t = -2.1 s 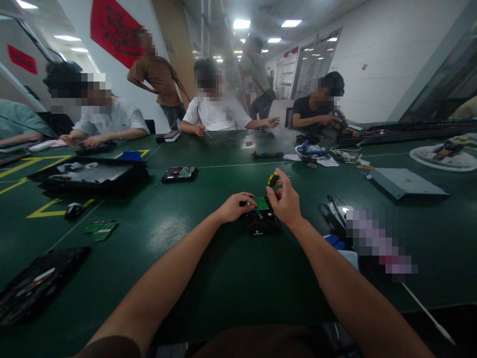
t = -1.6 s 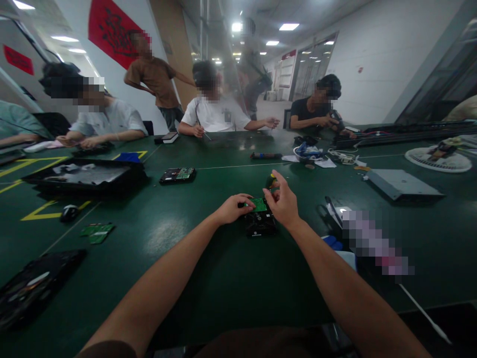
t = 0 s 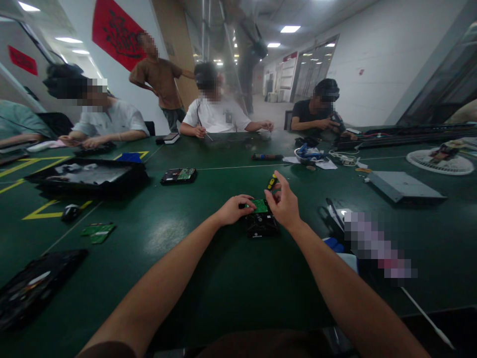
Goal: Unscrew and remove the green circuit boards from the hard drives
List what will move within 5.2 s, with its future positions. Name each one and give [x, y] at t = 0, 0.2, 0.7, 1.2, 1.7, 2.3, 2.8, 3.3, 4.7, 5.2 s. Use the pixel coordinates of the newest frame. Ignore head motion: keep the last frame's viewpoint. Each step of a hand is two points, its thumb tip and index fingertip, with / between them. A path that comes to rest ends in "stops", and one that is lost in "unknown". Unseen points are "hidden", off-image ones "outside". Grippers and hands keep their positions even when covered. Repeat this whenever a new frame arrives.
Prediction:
left hand: [253, 210]/[256, 209] [253, 210]/[256, 209] [253, 210]/[256, 209] [253, 210]/[256, 209] [253, 209]/[256, 208] [253, 210]/[256, 208] [253, 209]/[256, 208] [253, 209]/[256, 204] [253, 210]/[254, 194] [253, 210]/[254, 194]

